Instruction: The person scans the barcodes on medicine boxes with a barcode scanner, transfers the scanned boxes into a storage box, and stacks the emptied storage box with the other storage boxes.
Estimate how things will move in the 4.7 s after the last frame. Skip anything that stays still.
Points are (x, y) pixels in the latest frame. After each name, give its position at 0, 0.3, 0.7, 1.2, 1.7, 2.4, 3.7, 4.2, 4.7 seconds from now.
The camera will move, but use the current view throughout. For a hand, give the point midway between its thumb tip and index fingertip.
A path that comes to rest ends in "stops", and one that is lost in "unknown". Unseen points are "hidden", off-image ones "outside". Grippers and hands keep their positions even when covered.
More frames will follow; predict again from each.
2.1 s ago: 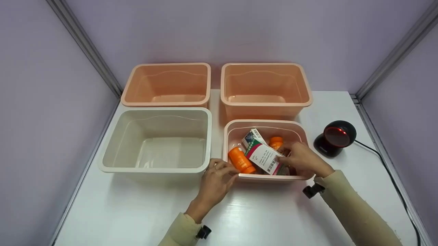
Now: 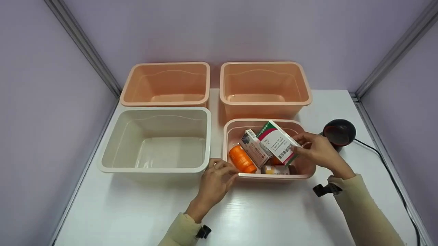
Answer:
white medicine box with green and red stripes: (279, 142) (283, 141) (292, 138) (302, 137) (312, 138) (327, 140) (332, 151) (334, 153) (337, 156)
right hand: (291, 145) (294, 144) (302, 141) (313, 141) (324, 142) (340, 145) (343, 154) (345, 157) (348, 159)

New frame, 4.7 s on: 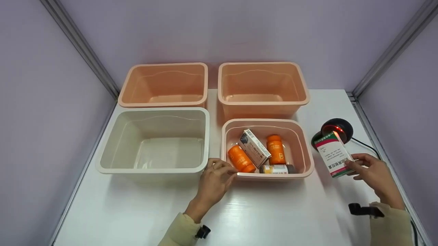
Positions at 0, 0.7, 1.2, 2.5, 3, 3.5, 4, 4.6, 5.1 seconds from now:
white medicine box with green and red stripes: (335, 154) (331, 146) (326, 146) (325, 147) (326, 148) (329, 145) (330, 141) (329, 135) (323, 127)
right hand: (345, 157) (341, 150) (337, 149) (334, 147) (336, 148) (340, 145) (342, 142) (341, 136) (335, 128)

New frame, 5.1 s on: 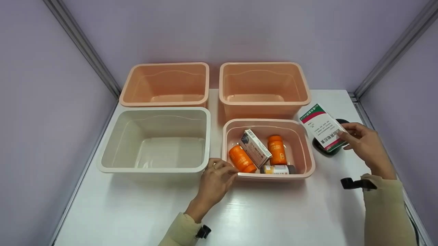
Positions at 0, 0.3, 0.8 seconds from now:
white medicine box with green and red stripes: (324, 128) (321, 124) (316, 117)
right hand: (337, 129) (333, 124) (328, 117)

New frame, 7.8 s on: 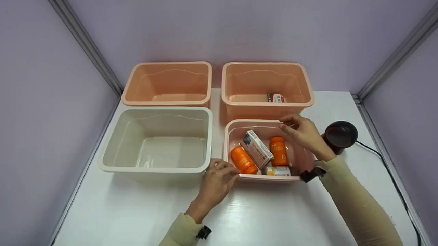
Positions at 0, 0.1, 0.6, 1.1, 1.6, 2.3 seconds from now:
right hand: (279, 122) (279, 124) (276, 131) (274, 132) (269, 137) (268, 142)

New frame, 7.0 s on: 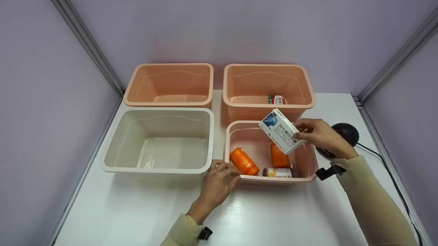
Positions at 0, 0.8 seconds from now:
white medicine box with blue picture: (282, 132) (303, 133)
right hand: (291, 133) (312, 133)

